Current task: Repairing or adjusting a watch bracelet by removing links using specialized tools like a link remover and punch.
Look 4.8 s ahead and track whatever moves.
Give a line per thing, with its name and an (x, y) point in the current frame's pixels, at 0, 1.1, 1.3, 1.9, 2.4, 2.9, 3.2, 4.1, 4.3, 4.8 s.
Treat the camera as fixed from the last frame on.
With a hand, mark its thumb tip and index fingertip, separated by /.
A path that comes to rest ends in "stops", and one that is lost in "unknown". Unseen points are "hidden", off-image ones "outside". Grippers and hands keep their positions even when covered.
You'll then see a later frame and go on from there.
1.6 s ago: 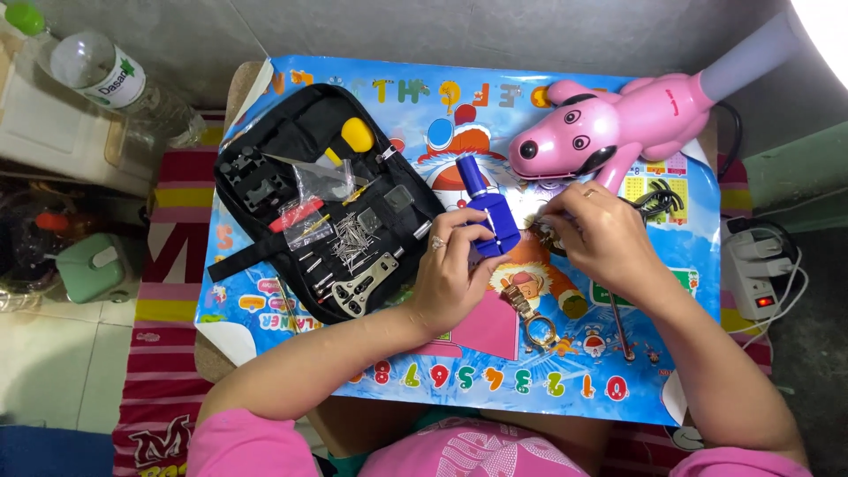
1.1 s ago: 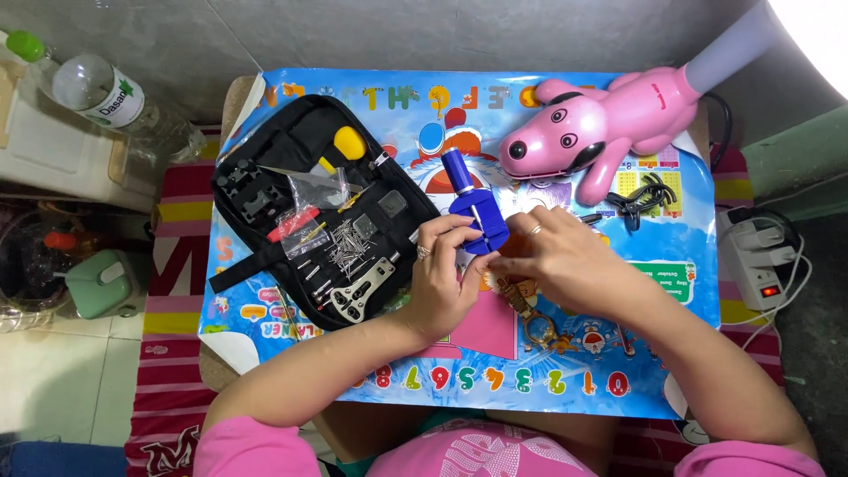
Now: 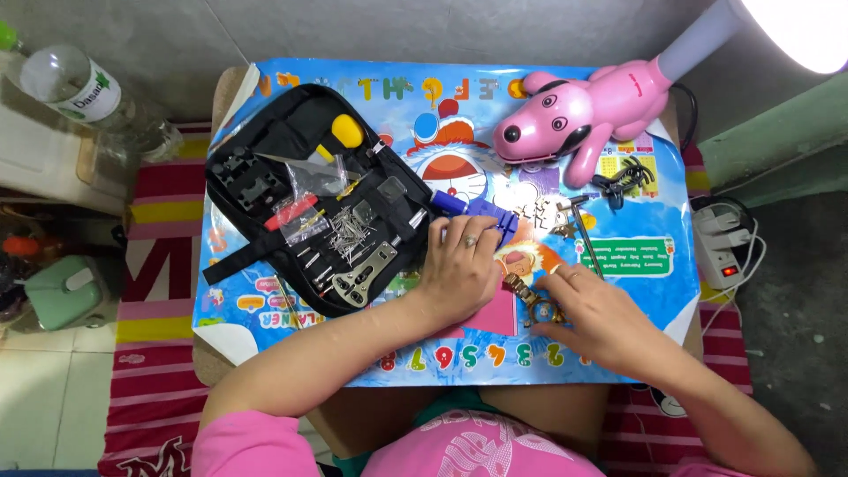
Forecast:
gold watch with metal bracelet: (537, 305) (535, 224) (528, 230) (529, 224) (525, 226) (527, 220) (526, 215) (512, 240) (511, 241) (513, 230)
left hand: (484, 253)/(498, 240) (494, 255)/(475, 252) (497, 248)/(490, 231) (498, 255)/(485, 256) (497, 258)/(486, 254) (502, 260)/(490, 249) (505, 260)/(490, 251) (480, 255)/(486, 257) stops
right hand: (541, 326)/(539, 289) (549, 206)/(544, 214) (547, 213)/(538, 221) (549, 219)/(536, 207) (544, 220)/(534, 208) (566, 219)/(530, 208) (561, 206)/(532, 196) (513, 251)/(508, 245) (510, 252)/(505, 246) (524, 240)/(523, 235)

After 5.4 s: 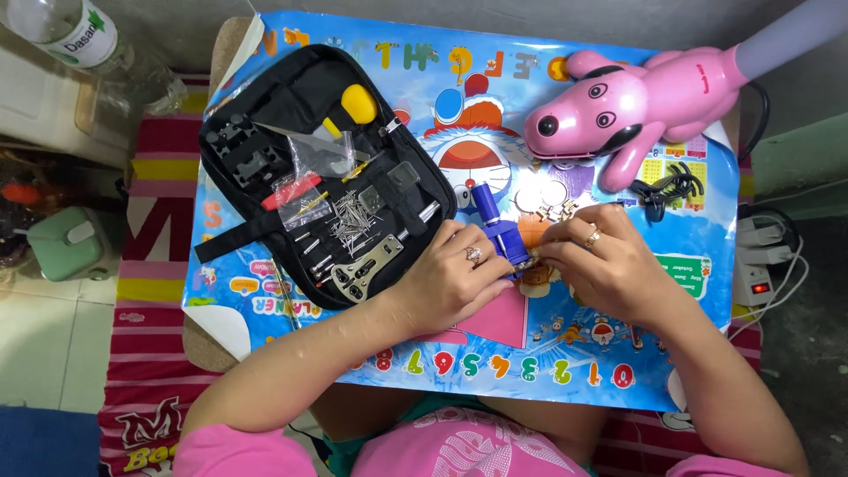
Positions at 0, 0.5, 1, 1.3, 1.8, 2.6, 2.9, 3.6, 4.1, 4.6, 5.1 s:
gold watch with metal bracelet: (535, 261) (542, 285) (535, 297) (541, 290) (538, 298) (551, 305) (559, 310) (564, 290) (567, 288) (544, 283) (545, 274)
left hand: (512, 274)/(505, 267) (540, 321)/(549, 267) (524, 297)/(542, 275) (521, 292)/(535, 280) (516, 289)/(534, 281) (532, 332)/(526, 321) (529, 337)/(523, 337) (520, 309)/(521, 310) (519, 312)/(520, 313) (528, 288)/(536, 257) (512, 268)/(524, 261)
right hand: (545, 247)/(542, 251) (543, 274)/(543, 277) (533, 292)/(539, 302) (546, 285)/(549, 296) (548, 310)/(555, 309) (552, 316)/(560, 314) (566, 320)/(560, 323) (560, 306)/(566, 314) (556, 305)/(588, 325) (544, 280)/(540, 278) (554, 280)/(538, 261)

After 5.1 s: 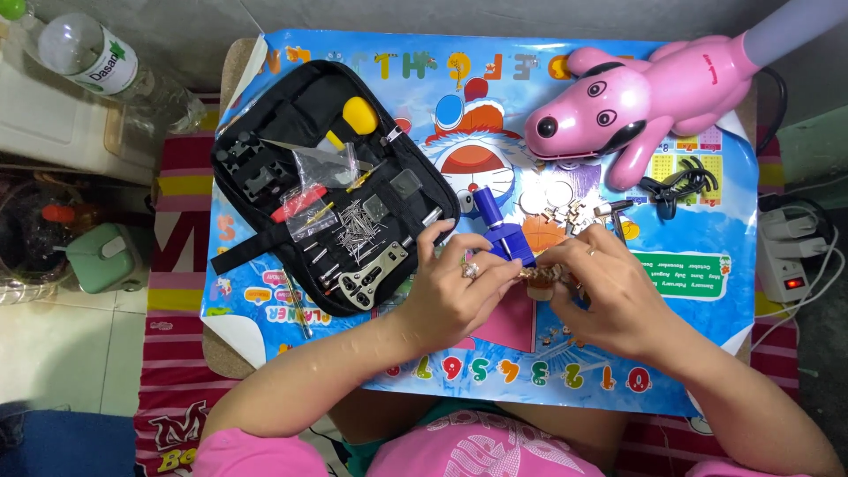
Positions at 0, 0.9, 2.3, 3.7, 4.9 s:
blue link remover tool: (504, 235) (501, 234) (501, 236) (488, 230) (481, 230)
gold watch with metal bracelet: (546, 274) (541, 266) (524, 267) hidden hidden
left hand: (512, 269)/(523, 261) (527, 275)/(516, 271) (501, 275)/(496, 270) (523, 272)/(504, 220) (517, 265)/(507, 224)
right hand: (557, 280)/(539, 261) (546, 256)/(547, 260) (546, 256)/(533, 253) (510, 263)/(500, 230) (495, 262)/(493, 237)

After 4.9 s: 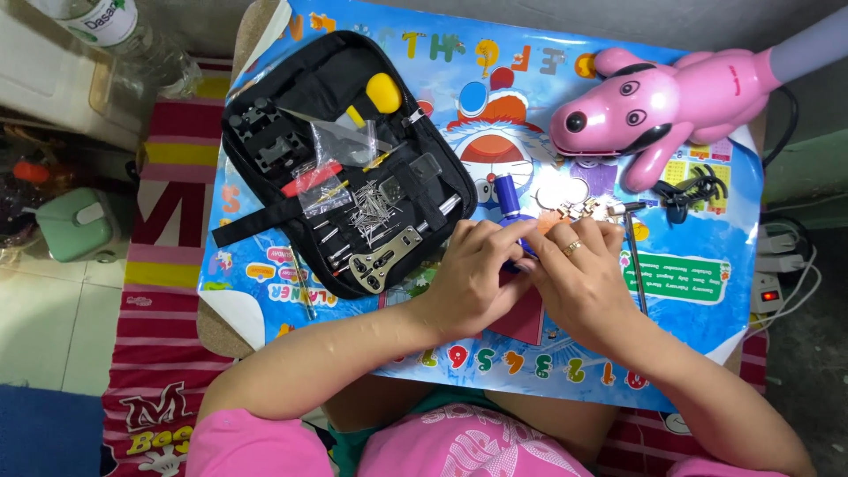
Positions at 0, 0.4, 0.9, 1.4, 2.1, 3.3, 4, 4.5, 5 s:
blue link remover tool: (514, 219) (519, 227) (526, 232) (525, 232) (526, 230) (530, 235) (548, 239) (534, 244) (513, 227)
gold watch with metal bracelet: hidden (576, 273) (585, 282) (579, 279) (585, 282) (589, 281) (596, 289) (577, 278) (563, 272)
small watchmaker's hammer: (635, 256) (635, 256) (685, 280) (667, 362) (634, 335) (735, 352) (646, 291) (602, 275) (555, 262)
left hand: (538, 258)/(538, 214) (532, 265)/(523, 211) (533, 269)/(533, 241) (531, 272)/(531, 261) (529, 272)/(531, 262) (532, 272)/(536, 253) (549, 260)/(552, 256) (509, 247)/(529, 239) (518, 280)/(510, 258)
right hand: (517, 254)/(517, 228) (643, 297)/(667, 263) (660, 310)/(666, 292) (619, 374)/(624, 356) (601, 357)/(600, 335) (633, 329)/(634, 320) (586, 292)/(588, 282) (555, 278)/(562, 266) (550, 276)/(551, 264)

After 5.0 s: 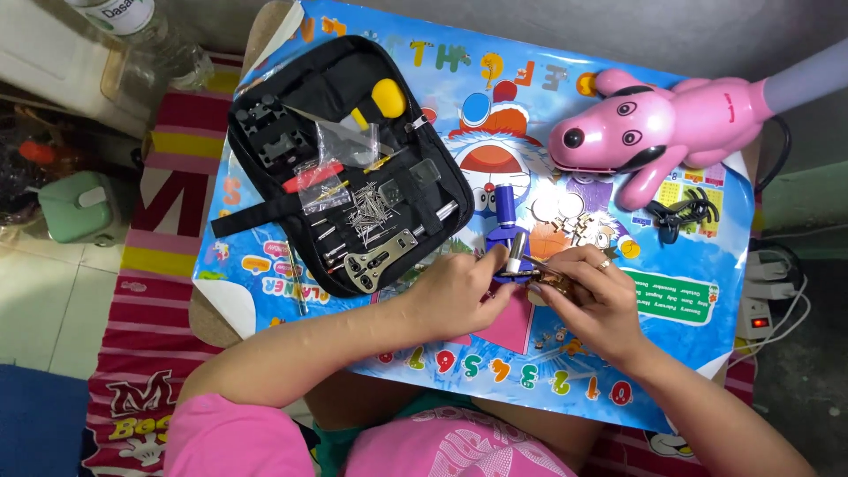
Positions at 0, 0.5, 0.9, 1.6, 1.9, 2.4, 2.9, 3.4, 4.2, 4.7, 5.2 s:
small watchmaker's hammer: (538, 265) (531, 266) (527, 269) (531, 261) (529, 259) (531, 264) (571, 242) (571, 244) (566, 244) (567, 246) (603, 329)
left hand: (509, 286)/(502, 265) (505, 280)/(493, 257) (510, 281)/(489, 270) (518, 281)/(497, 279) (512, 270)/(500, 271) (497, 270)/(486, 277) (493, 265)/(507, 232) (512, 253)/(525, 241) (517, 260)/(523, 253) (516, 264)/(524, 259) (508, 273)/(519, 271)
right hand: (540, 285)/(541, 273) (537, 281)/(539, 267) (545, 271)/(536, 267) (539, 271)/(536, 264) (537, 276)/(535, 264) (544, 274)/(542, 265) (582, 256)/(576, 242) (585, 259)/(581, 244) (583, 257)/(579, 245) (583, 259)/(580, 246) (624, 330)/(631, 326)

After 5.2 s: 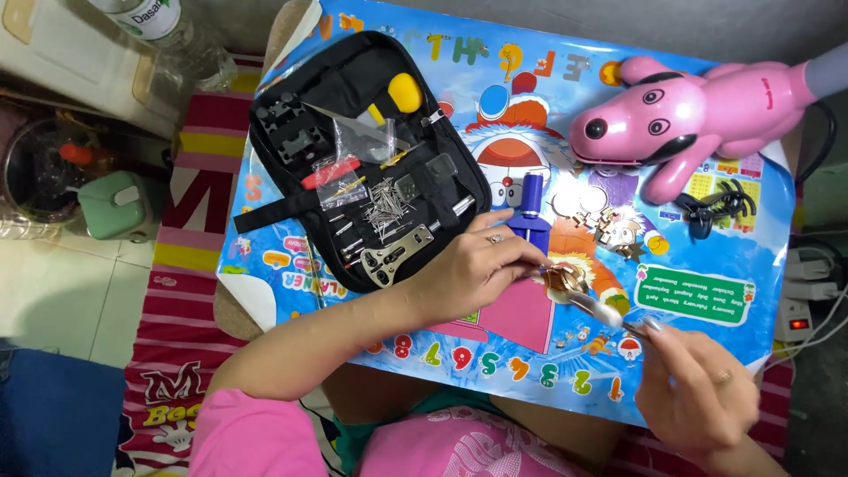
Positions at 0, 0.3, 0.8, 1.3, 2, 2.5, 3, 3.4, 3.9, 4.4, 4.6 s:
small watchmaker's hammer: (625, 326) (614, 320) (609, 322) (579, 266) (574, 246) (574, 248) (580, 246) (575, 255) (572, 253) (563, 245) (564, 245)
left hand: (524, 268)/(536, 266) (526, 269)/(543, 267) (522, 268)/(535, 265) (537, 267)/(535, 259) (520, 276)/(524, 264) (503, 262)/(496, 260) (507, 228)/(522, 227) (528, 240)/(537, 233) (531, 252)/(534, 233) (533, 258)/(527, 212) (534, 258)/(528, 218)
right hand: (648, 327)/(655, 323) (655, 331)/(648, 320) (651, 338)/(651, 331) (587, 291)/(597, 274) (560, 277)/(572, 255) (564, 276)/(572, 257) (567, 274)/(575, 254) (572, 274)/(573, 259) (572, 271)/(575, 253) stops

